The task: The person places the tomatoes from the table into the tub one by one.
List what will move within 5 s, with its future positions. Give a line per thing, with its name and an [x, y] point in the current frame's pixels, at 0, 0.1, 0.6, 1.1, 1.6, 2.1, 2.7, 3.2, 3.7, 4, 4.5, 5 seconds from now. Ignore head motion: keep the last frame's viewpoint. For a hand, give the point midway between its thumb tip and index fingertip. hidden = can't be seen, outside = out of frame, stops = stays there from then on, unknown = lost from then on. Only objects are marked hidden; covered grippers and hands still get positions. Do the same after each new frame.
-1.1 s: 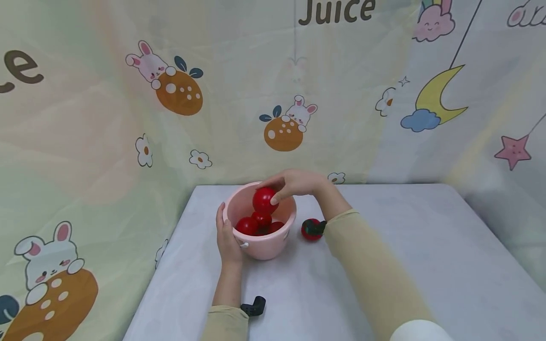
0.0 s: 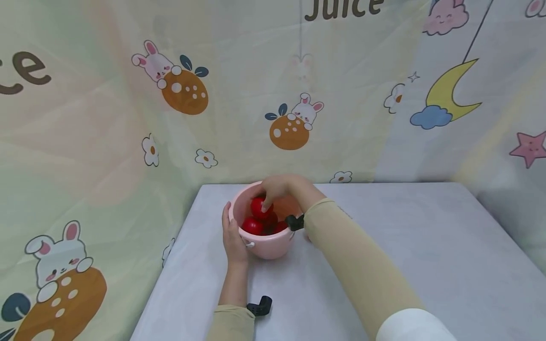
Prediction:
red tomato: [261, 207] [261, 208] [278, 211] stops
red tomato: [318, 231] [318, 231] [318, 231] [318, 231] [318, 231] [321, 230] [321, 229] [321, 229] [321, 225] [320, 210] [315, 180] [295, 178]
right hand: [259, 208] [258, 207] [258, 202] [286, 183] [317, 207] [321, 224] [320, 227] [321, 227] [322, 222] [323, 207] [318, 177] [296, 175]

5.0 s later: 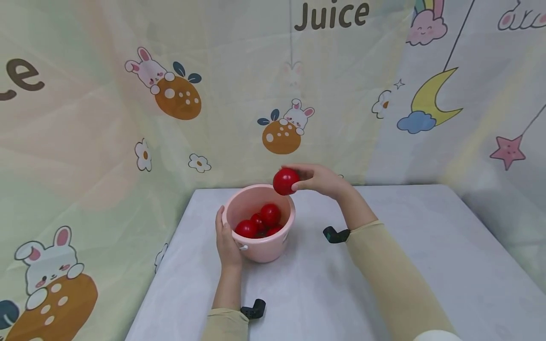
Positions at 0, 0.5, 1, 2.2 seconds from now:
red tomato: [286, 181] [268, 193] [258, 206] [270, 232]
right hand: [287, 178] [268, 190] [256, 205] [259, 208]

